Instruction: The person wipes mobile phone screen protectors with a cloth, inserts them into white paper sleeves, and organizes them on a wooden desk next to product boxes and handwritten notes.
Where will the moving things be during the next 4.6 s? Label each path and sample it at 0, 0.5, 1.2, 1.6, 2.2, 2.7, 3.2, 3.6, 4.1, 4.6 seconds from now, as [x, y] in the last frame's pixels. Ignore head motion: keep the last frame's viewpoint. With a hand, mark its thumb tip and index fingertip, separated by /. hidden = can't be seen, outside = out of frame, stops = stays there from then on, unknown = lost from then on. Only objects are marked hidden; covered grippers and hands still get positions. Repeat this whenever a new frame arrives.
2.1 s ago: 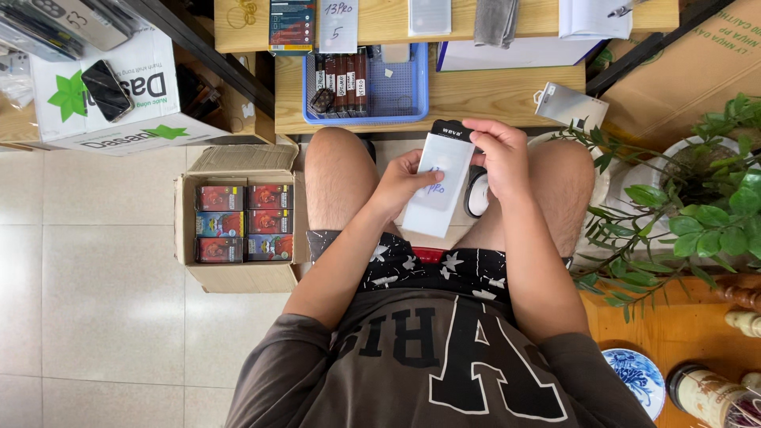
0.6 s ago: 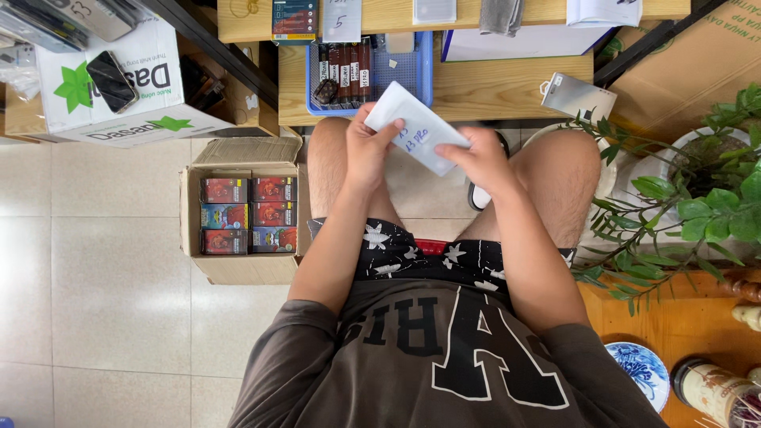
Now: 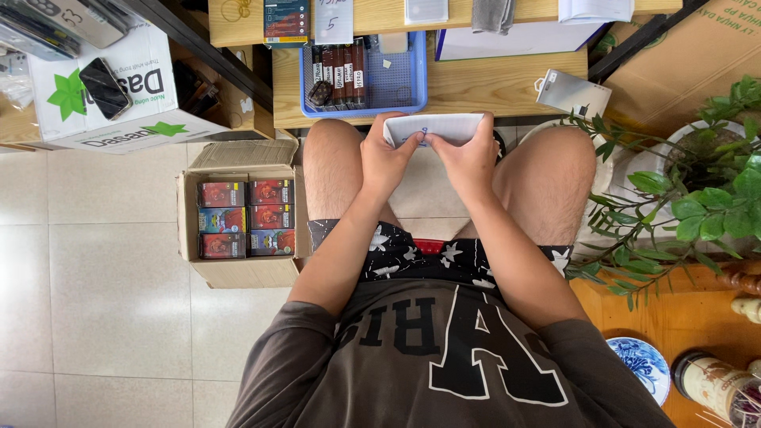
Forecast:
white paper sleeve marked '13 13 Pro': [433, 128] [419, 123] [419, 125] [424, 127] [421, 127] [424, 122] [530, 87] outside outside outside
left hand: [420, 137]/[405, 116] [398, 128]/[385, 95] [379, 122]/[356, 88] [418, 133]/[394, 112] [407, 126]/[395, 123] [395, 121]/[387, 116] [374, 170]/[362, 133] [392, 174]/[373, 132] [385, 137]/[371, 117] [390, 131]/[376, 127]
right hand: [426, 139]/[469, 120] [448, 128]/[457, 126] [451, 128]/[450, 112] [436, 128]/[451, 128] [438, 124]/[453, 130] [459, 119]/[456, 116] [565, 121]/[562, 104] [451, 39]/[446, 22] [432, 24]/[426, 7] [428, 27]/[421, 6]

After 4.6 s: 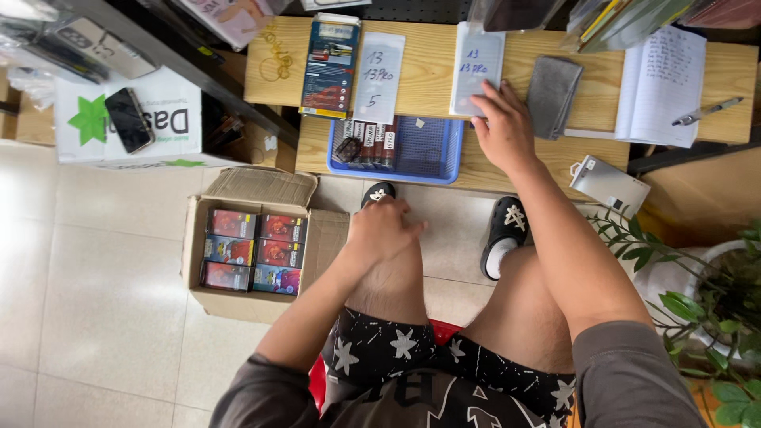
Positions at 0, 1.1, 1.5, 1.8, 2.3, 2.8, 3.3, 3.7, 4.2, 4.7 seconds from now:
white paper sleeve marked '13 13 Pro': [479, 71] [481, 98] stops
white paper sleeve marked '13 13 Pro 5': [378, 77] [434, 165] [464, 166] [461, 166] [444, 189] [468, 238] [490, 277] [484, 272] [464, 275] [463, 226]
black Weva screen protector: hidden hidden hidden hidden hidden [493, 187] [530, 223] [546, 205] [484, 244] [466, 228]
left hand: [421, 228]/[405, 215] [406, 229]/[408, 237] [400, 277]/[370, 222] [413, 181]/[424, 174] [414, 174]/[473, 188] [447, 206]/[504, 232] [477, 235]/[533, 275] [487, 235]/[538, 265] [466, 224]/[497, 230] [452, 205]/[488, 213]
right hand: [475, 118]/[472, 98] [429, 233]/[433, 211] [467, 214]/[467, 209] [467, 220]/[469, 207] [444, 227]/[444, 223] [539, 224]/[514, 170] [574, 234]/[538, 174] [614, 185]/[586, 146] [532, 205]/[503, 177] [512, 218]/[511, 172]

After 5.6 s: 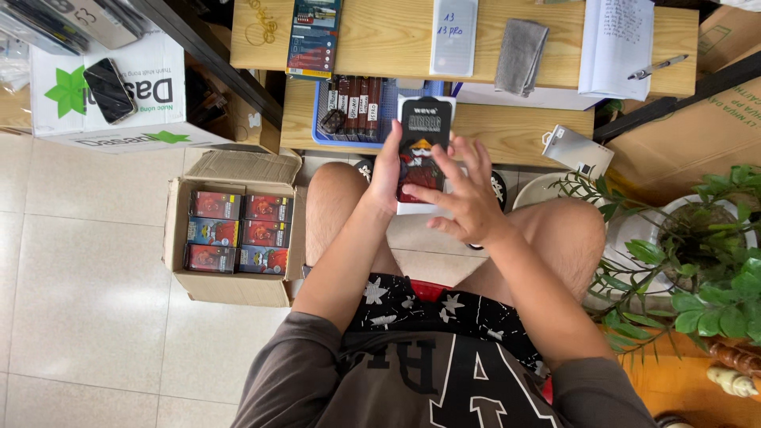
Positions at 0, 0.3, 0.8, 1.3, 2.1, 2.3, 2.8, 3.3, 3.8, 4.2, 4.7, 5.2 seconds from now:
white paper sleeve marked '13 13 Pro 5': [423, 157] [446, 178] [423, 158] [447, 181] [440, 171] [444, 175] [442, 171] [433, 160] [415, 138] [404, 131] stops
black Weva screen protector: [423, 150] [452, 176] [425, 151] [451, 179] [446, 167] [449, 174] [446, 166] [436, 154] [412, 130] [402, 123] [406, 125] [406, 128]
left hand: [399, 116]/[450, 130] [436, 140]/[468, 156] [402, 115]/[445, 132] [441, 146]/[470, 172] [429, 139]/[464, 148] [443, 146]/[467, 149] [425, 134]/[462, 148] [415, 123]/[440, 133] [382, 104]/[433, 100] [368, 98]/[413, 83] [370, 100]/[395, 79] [374, 103]/[392, 80]
right hand: [428, 228]/[404, 192] [475, 183]/[455, 137] [414, 239]/[390, 204] [474, 175]/[465, 125] [469, 173]/[485, 119] [448, 175]/[449, 126] [480, 158]/[488, 110] [473, 181]/[463, 129] [462, 202]/[439, 159] [443, 218]/[423, 175] [442, 210]/[427, 168] [436, 219]/[423, 175]

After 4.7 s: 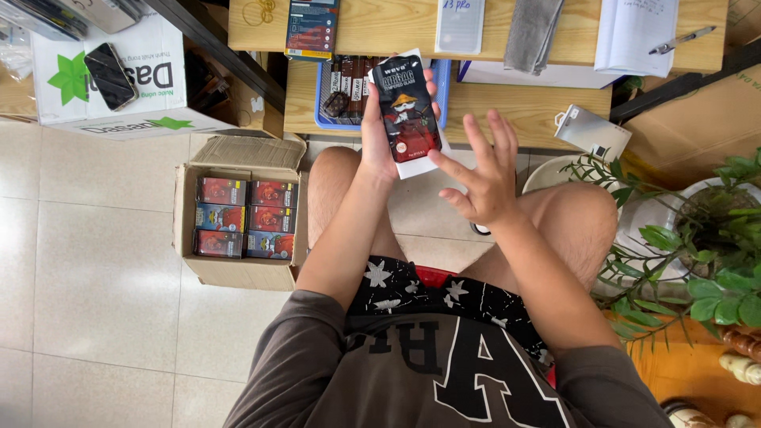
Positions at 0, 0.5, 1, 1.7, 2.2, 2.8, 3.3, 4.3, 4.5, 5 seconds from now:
white paper sleeve marked '13 13 Pro 5': [409, 117] [409, 119] [420, 138] [461, 144] [444, 141] [431, 147] [433, 146] [438, 128] stops
black Weva screen protector: [408, 108] [408, 110] [437, 130] [463, 168] [488, 146] [516, 143] [501, 141] [436, 133] [429, 138] [432, 140]
left hand: [370, 81]/[396, 58] [374, 85]/[393, 59] [416, 100]/[428, 70] [483, 162]/[466, 95] [470, 141]/[457, 88] [443, 134]/[439, 84] [438, 126]/[436, 98] [408, 98]/[466, 108] [396, 105]/[458, 113] [400, 103]/[464, 117]
right hand: [445, 197]/[430, 153] [438, 206]/[425, 161] [436, 210]/[418, 171] [498, 158]/[479, 113] [523, 130]/[497, 93] [574, 113]/[513, 85] [548, 108]/[499, 86] [556, 110]/[534, 85] [561, 134]/[559, 124] [519, 252]/[565, 210]

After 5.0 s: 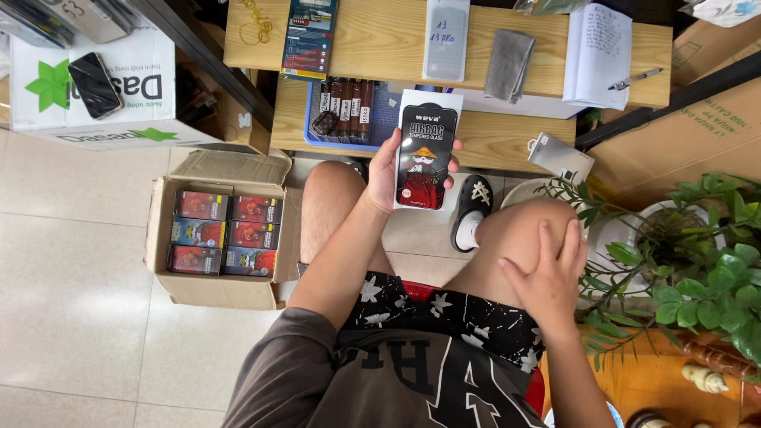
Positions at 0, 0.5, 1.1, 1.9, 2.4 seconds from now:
grey cleaning cloth: [509, 65] [509, 65] [507, 67] [516, 137] [479, 160]
right hand: [502, 264]/[544, 224] [512, 162]/[526, 153] [490, 84]/[508, 79] [516, 125]/[516, 125] [492, 139]/[491, 114]

